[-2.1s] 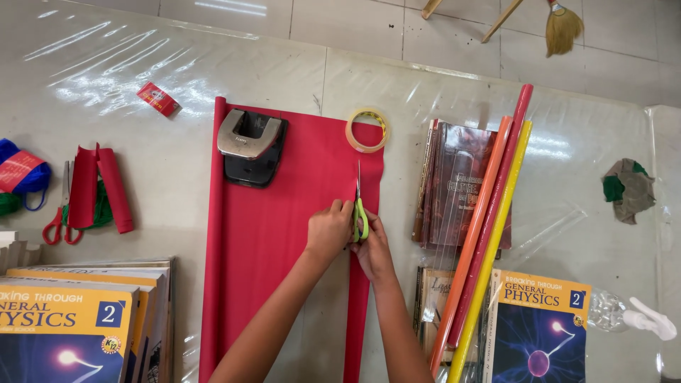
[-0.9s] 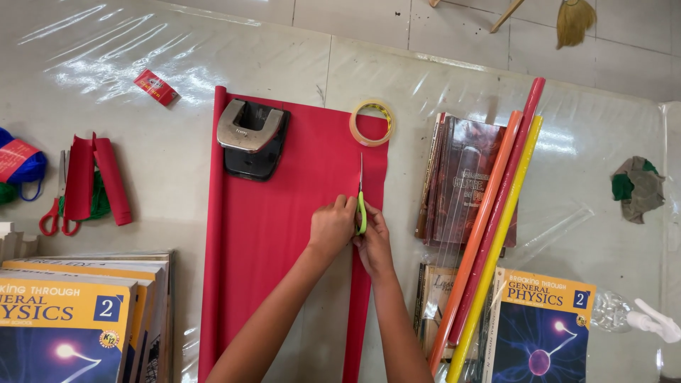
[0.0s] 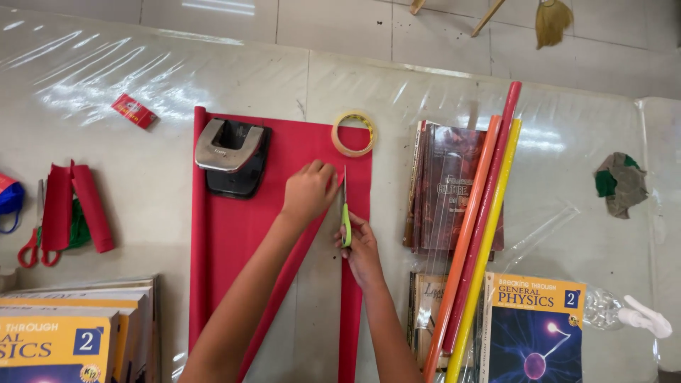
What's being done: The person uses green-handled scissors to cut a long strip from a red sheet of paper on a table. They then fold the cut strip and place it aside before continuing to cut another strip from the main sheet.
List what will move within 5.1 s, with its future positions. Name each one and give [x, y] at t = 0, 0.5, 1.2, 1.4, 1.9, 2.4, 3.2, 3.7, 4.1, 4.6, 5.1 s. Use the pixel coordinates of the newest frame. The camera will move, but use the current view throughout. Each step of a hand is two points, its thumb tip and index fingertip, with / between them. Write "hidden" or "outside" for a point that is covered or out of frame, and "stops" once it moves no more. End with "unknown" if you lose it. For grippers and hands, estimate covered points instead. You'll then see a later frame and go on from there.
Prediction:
green-handled scissors: [345, 207] [352, 224] [382, 118] [398, 99] [408, 90] [355, 171] [354, 224] [353, 223] [350, 213] [345, 203] [342, 197]
roll of clear tape: [353, 134] [356, 134] [361, 139] [375, 125] [391, 116] stops
left hand: [335, 177]/[329, 176] [348, 158]/[347, 143] [356, 160]/[350, 126] [371, 144]/[365, 112] [389, 134]/[384, 104] [334, 196]/[329, 177] [337, 214]/[337, 202] [337, 214]/[336, 199] [337, 231]/[336, 197] [337, 216]/[331, 179] [330, 191]/[330, 161]
right hand: [343, 227]/[345, 213] [353, 244]/[350, 233] [376, 141]/[393, 121] [392, 124]/[410, 103] [407, 114]/[421, 90] [338, 199]/[354, 170] [350, 240]/[346, 240] [354, 240]/[347, 239] [347, 229]/[340, 224] [343, 220]/[346, 203] [339, 215]/[341, 199]

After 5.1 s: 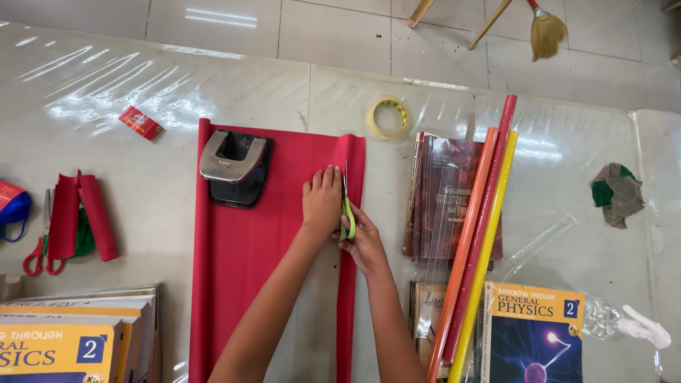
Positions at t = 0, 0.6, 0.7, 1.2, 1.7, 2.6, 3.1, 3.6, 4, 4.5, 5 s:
green-handled scissors: [347, 200] [346, 197] [346, 197] [346, 196] [345, 196] [345, 191] [344, 189] [345, 183] stops
right hand: [344, 217]/[345, 202] [342, 213]/[343, 199] [341, 213]/[344, 199] [339, 212]/[343, 198] [339, 213]/[343, 197] [339, 206]/[343, 192] [339, 204]/[344, 190] [340, 200]/[345, 185] [340, 200]/[345, 186] [340, 202]/[345, 186] [341, 197]/[346, 181]

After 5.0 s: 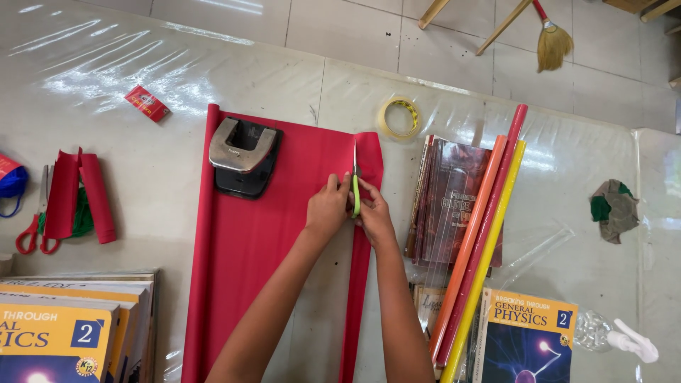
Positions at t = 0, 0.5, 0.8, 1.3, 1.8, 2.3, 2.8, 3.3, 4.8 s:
green-handled scissors: [355, 178] [356, 177] [356, 176] [357, 172] [357, 168] [360, 166] [368, 192] [366, 216] [399, 226]
large red paper sheet: [267, 232] [267, 231] [267, 232] [267, 232] [268, 232] [267, 232] [265, 247] [228, 262] [228, 262]
long red paper strip: [359, 277] [359, 277] [359, 277] [359, 277] [359, 277] [359, 277] [359, 277] [357, 298] [378, 248]
left hand: [344, 206]/[346, 174] [346, 207]/[346, 171] [346, 205]/[345, 172] [348, 203]/[347, 172] [344, 199]/[347, 172] [345, 201]/[347, 177] [357, 227]/[351, 208] [354, 264]/[349, 248] [319, 284]/[325, 269]
right hand: [350, 195]/[355, 179] [351, 195]/[356, 179] [351, 195]/[356, 178] [352, 188]/[357, 175] [352, 185]/[356, 171] [354, 183]/[359, 169] [360, 208]/[367, 192] [358, 234]/[366, 217] [375, 239]/[396, 227]

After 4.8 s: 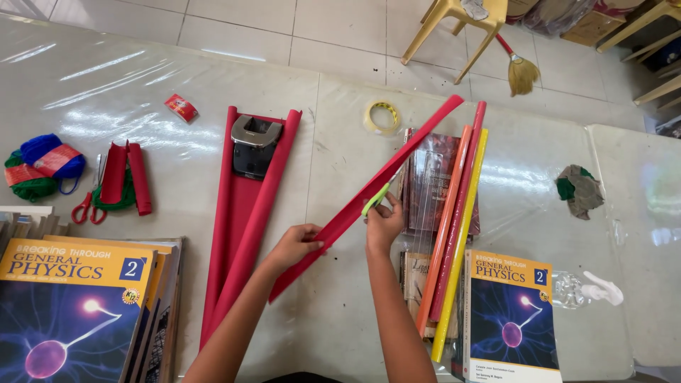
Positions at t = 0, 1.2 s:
green-handled scissors: [384, 189] [430, 199]
long red paper strip: [366, 197] [407, 195]
left hand: [322, 242]/[326, 233] [294, 190]/[286, 182]
right hand: [366, 201]/[382, 192] [401, 198]/[420, 200]

